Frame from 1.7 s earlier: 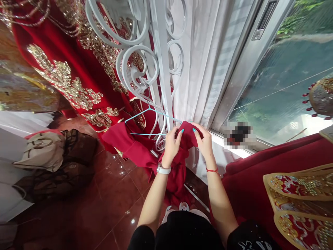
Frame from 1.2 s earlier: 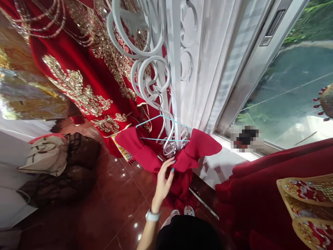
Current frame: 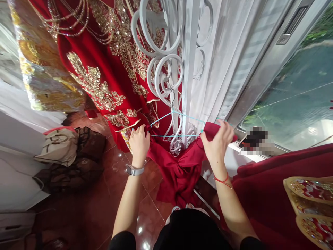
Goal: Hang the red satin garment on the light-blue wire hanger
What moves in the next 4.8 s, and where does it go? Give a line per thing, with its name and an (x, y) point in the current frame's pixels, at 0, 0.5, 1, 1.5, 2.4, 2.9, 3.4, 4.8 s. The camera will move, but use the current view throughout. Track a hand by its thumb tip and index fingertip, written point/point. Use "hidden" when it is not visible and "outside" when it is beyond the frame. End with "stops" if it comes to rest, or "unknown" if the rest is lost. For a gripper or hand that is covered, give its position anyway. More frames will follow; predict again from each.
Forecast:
red satin garment: (176, 167) (176, 162) (175, 158) (176, 173) (181, 180) (180, 177) (184, 178) (185, 174)
left hand: (146, 132)/(146, 126) (140, 133)/(141, 133) (123, 135)/(124, 126) (132, 153)/(134, 148) (139, 180)/(145, 179) (140, 187)/(146, 186) unknown
right hand: (203, 132)/(214, 122) (205, 126)/(204, 121) (219, 121)/(212, 117) (219, 139)/(217, 141) (202, 140)/(203, 135) (201, 135)/(197, 135) (201, 129)/(201, 128) (150, 144)/(147, 136)

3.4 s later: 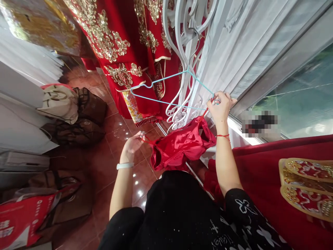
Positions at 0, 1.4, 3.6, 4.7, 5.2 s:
red satin garment: (182, 146) (184, 143) (178, 138) (183, 135) (177, 137)
light-blue wire hanger: (180, 90) (183, 91) (188, 87) (185, 90) (182, 88)
right hand: (210, 101)/(211, 100) (153, 108)/(151, 100) unknown

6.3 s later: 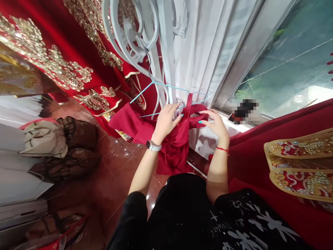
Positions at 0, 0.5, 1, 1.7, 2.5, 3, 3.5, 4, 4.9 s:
red satin garment: (174, 140) (178, 135) (171, 140) (165, 146) (166, 148) (166, 145) (165, 144) (167, 157) (178, 153)
left hand: (179, 115)/(180, 107) (188, 111)/(187, 109) (176, 111)/(179, 108) (127, 115)/(121, 104) (122, 115)/(124, 110) (119, 115)/(121, 113) (104, 120)/(103, 112) (128, 142)/(128, 139) (139, 146)/(136, 142)
right hand: (202, 120)/(201, 114) (207, 103)/(206, 103) (189, 108)/(186, 102) (191, 107)/(185, 102) (193, 106)/(187, 100) (206, 104)/(200, 103) unknown

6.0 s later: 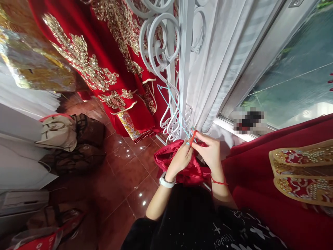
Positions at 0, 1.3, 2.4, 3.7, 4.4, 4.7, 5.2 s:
red satin garment: (188, 169) (169, 151) (180, 148) (176, 151) (177, 148) (177, 148) (181, 145)
light-blue wire hanger: (175, 112) (168, 105) (170, 104) (176, 105) stops
left hand: (195, 146)/(200, 142) (109, 120)/(99, 119) (140, 124)/(132, 113) (145, 121)/(129, 103) (151, 122)/(145, 116) (149, 118)/(145, 115) (147, 118)/(144, 113)
right hand: (192, 142)/(189, 133) (199, 106)/(197, 109) (202, 105)/(199, 104) (152, 128)/(152, 128) (202, 141)/(204, 137) (202, 138)/(203, 139) (220, 111)/(221, 108)

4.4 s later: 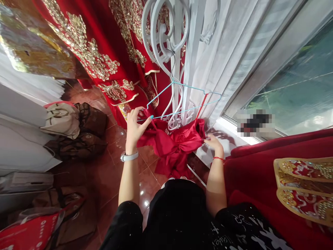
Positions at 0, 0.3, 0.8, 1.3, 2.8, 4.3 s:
left hand: (151, 117)/(146, 110) (150, 112)/(145, 109) (148, 112)/(144, 106) (149, 114)/(144, 109) (137, 125)/(134, 116) (147, 112)/(149, 107)
right hand: (202, 140)/(205, 136) (203, 137)/(203, 138) (225, 110)/(226, 108) (208, 99)/(210, 100) (147, 118)/(148, 118) (156, 120)/(150, 115)

